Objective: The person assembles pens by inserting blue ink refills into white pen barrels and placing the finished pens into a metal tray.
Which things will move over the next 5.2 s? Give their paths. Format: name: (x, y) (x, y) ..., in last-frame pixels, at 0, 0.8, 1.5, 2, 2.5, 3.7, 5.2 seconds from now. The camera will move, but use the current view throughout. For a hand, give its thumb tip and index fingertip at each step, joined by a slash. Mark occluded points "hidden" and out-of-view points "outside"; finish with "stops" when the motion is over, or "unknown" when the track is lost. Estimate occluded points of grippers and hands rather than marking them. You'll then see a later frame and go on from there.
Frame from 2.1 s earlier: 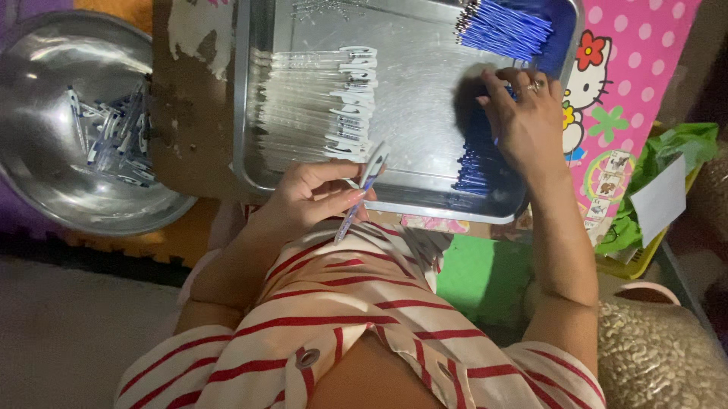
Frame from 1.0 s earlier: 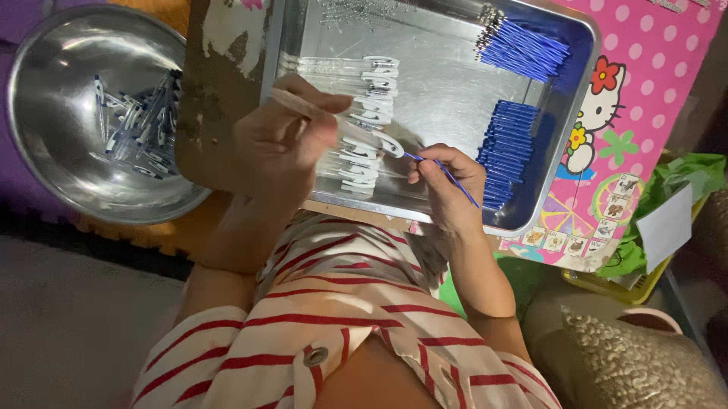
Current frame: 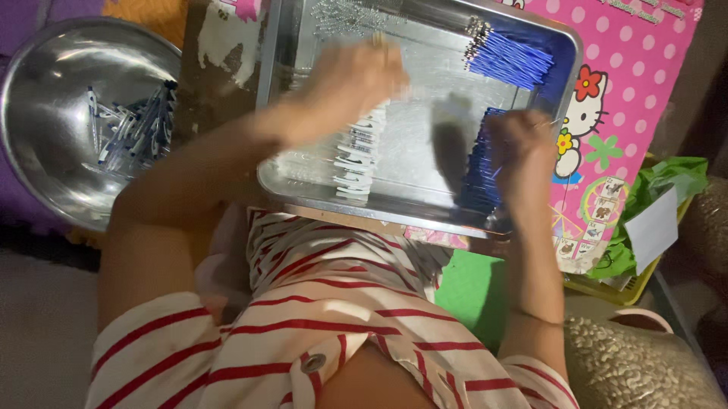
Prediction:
clear pen barrel with white clip: hidden hidden (331, 94) (322, 110) hidden hidden hidden
clear pen barrel with white clip: hidden hidden hidden hidden hidden (372, 217) (435, 191)
blue ink refill: hidden hidden (424, 116) (405, 150) hidden hidden (539, 252)
right hand: (502, 137)/(485, 121) (548, 76)/(543, 61) (385, 115)/(386, 109) (372, 136)/(370, 124) (371, 129)/(375, 114) (416, 98)/(426, 96) (455, 215)/(472, 218)

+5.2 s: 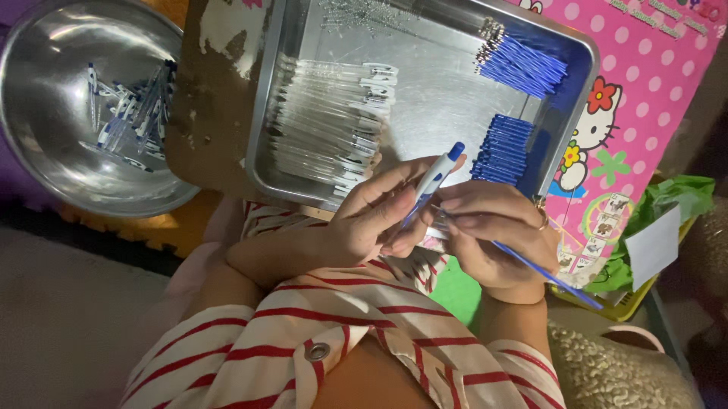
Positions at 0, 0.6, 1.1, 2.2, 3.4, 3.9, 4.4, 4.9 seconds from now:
clear pen barrel with white clip: (428, 191) (424, 193) (420, 194) (444, 223) (344, 171) (380, 185) (399, 168) (376, 143)
blue ink refill: (529, 265) (495, 294) (469, 301) (563, 233) (551, 212) (531, 226) (496, 180) (474, 191)
blue ink refill: hidden hidden hidden hidden (342, 180) (365, 176) (389, 171) (421, 167)
dark blue pen plunger: (456, 151) (437, 164) (424, 166) (493, 202) (529, 172) (520, 162) hidden hidden
left hand: (411, 193)/(446, 159) (403, 205)/(430, 169) (403, 209)/(425, 167) (431, 223)/(448, 215) (338, 168)/(358, 152) (370, 196)/(387, 168) (317, 195)/(401, 161) (375, 139)/(381, 131)
right hand: (445, 219)/(462, 223) (432, 234)/(439, 233) (426, 243)/(425, 236) (503, 194)/(490, 188) (544, 178)/(551, 175) (518, 188)/(536, 167) (446, 156)/(440, 147) (420, 171)/(416, 160)

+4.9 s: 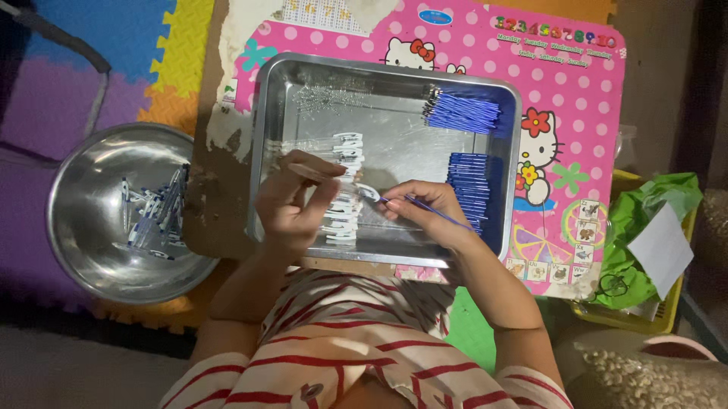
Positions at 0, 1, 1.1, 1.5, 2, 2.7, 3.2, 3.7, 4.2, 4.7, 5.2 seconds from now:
clear pen barrel with white clip: (334, 182) (339, 200) (341, 200) (315, 84) (322, 74) (319, 130) (314, 147) (317, 143) (318, 141) (317, 141) hidden
blue ink refill: (438, 212) (423, 218) (411, 215) (487, 134) (474, 130) (398, 174) (370, 177) (364, 170) (364, 166) (362, 165) (373, 156)
blue ink refill: (389, 202) (380, 190) (377, 191) (465, 101) (459, 101) hidden hidden hidden hidden hidden hidden
left hand: (333, 179)/(336, 173) (351, 191)/(352, 191) (347, 190)/(349, 191) (322, 88)/(313, 86) (325, 85)/(315, 75) (300, 122)/(287, 107) (287, 153)/(287, 157) (284, 151)/(292, 150) (284, 147)/(295, 147) (305, 147)/(301, 145) (234, 138)/(227, 120)
right hand: (389, 205)/(384, 197) (386, 194)/(386, 188) (390, 192)/(394, 188) (497, 98)/(492, 95) (483, 112)/(484, 103) (355, 151)/(352, 145) (347, 155)/(343, 146) (342, 148)/(341, 145) (344, 146)/(341, 137) (342, 147)/(341, 139) (366, 138)/(352, 123)

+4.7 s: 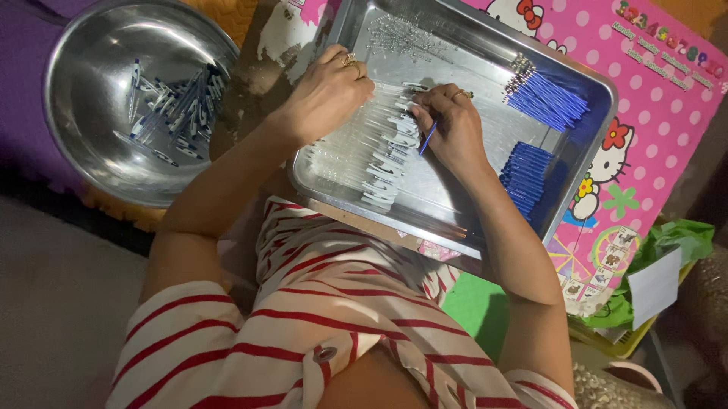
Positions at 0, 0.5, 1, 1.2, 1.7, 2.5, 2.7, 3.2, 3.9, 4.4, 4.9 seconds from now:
clear pen barrel with white clip: hidden hidden hidden hidden (131, 80) (499, 232) (490, 225) (480, 227) (480, 227) (481, 224) (478, 215)
blue ink refill: (429, 135) (452, 131) (565, 120) (558, 118) (621, 161) (625, 223) (607, 234) (603, 280) (572, 295) (548, 321) (519, 321)
dark blue pen plunger: hidden hidden hidden hidden hidden (543, 200) (516, 196) (497, 178) (485, 203) (480, 207) (488, 170)
left hand: (370, 95)/(365, 91) (300, 62)/(300, 39) (217, 119)/(189, 111) (216, 118)/(201, 123) (156, 107)/(162, 119) (461, 256)/(489, 237) (469, 245)/(481, 215) (470, 242)/(488, 227) (466, 238)/(475, 220) (468, 225)/(475, 219) (459, 232)/(470, 217)
right hand: (414, 108)/(414, 99) (451, 108)/(443, 87) (532, 96)/(517, 69) (524, 93)/(509, 73) (546, 144)/(551, 156) (545, 226)/(546, 218) (530, 226)/(530, 220) (511, 245)/(533, 248) (495, 246)/(507, 251) (490, 252)/(495, 254) (493, 263)/(483, 246)

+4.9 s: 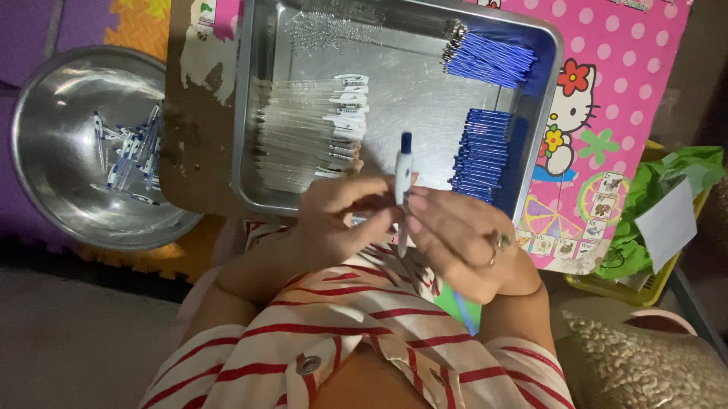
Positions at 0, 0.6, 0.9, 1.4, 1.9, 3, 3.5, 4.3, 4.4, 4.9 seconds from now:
clear pen barrel with white clip: (403, 193) (418, 230) (416, 232) (405, 238) (383, 238) (358, 191) (374, 213) (293, 114) (308, 119) (359, 133)
blue ink refill: (457, 298) (534, 202) (535, 201) (553, 211) (660, 212) (532, 151) (472, 197) (478, 198) (479, 197) (460, 194)
blue ink refill: hidden (398, 249) (395, 253) (389, 248) (456, 210) (350, 202) (355, 227) (442, 172) (442, 170) (413, 165)
dark blue pen plunger: (406, 143) (474, 188) (466, 190) (475, 200) (581, 188) (491, 144) hidden hidden hidden hidden
left hand: (394, 214)/(398, 197) (415, 245)/(431, 234) (410, 237)/(433, 236) (403, 241)/(412, 256) (378, 242)/(396, 247) (352, 194)/(370, 181) (368, 208)/(395, 184) (269, 101)/(286, 97) (265, 96)/(283, 105) (376, 158)/(384, 158)
right hand: (424, 241)/(410, 225) (465, 192)/(464, 185) (481, 179)/(459, 165) (495, 185)/(489, 180) (647, 178)/(630, 168) (500, 147)/(505, 142) (422, 191)/(424, 179) (442, 178)/(439, 169) (442, 176)/(439, 168) (434, 173)/(425, 158)

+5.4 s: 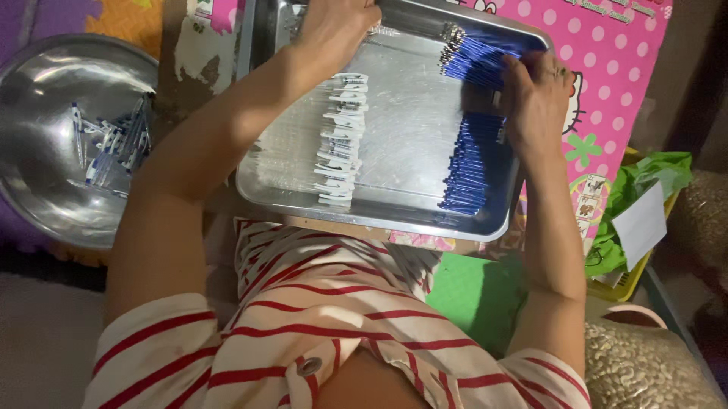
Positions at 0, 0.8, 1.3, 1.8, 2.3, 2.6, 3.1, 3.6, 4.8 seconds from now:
clear pen barrel with white clip: (398, 94) (442, 41) (470, 18) (376, 61) (305, 144) (304, 150) hidden hidden hidden
blue ink refill: (479, 166) (507, 118) (502, 110) (452, 143) (385, 185) (371, 173) (464, 124) (464, 89) (532, 146)
left hand: (350, 21)/(360, 30) (449, 44)/(450, 48) (487, 33)/(485, 20) (384, 40)/(400, 40) (291, 135)/(287, 134) (287, 136)/(286, 132) (283, 131)/(281, 124) (147, 157)/(147, 151) (80, 157)/(93, 161)
right hand: (511, 80)/(505, 58) (509, 61)/(513, 57) (504, 67)/(504, 68) (400, 118)/(404, 109) (356, 155)/(355, 149) (343, 155)/(343, 142) (476, 94)/(477, 95) (471, 95)/(463, 83) (497, 143)/(491, 129)

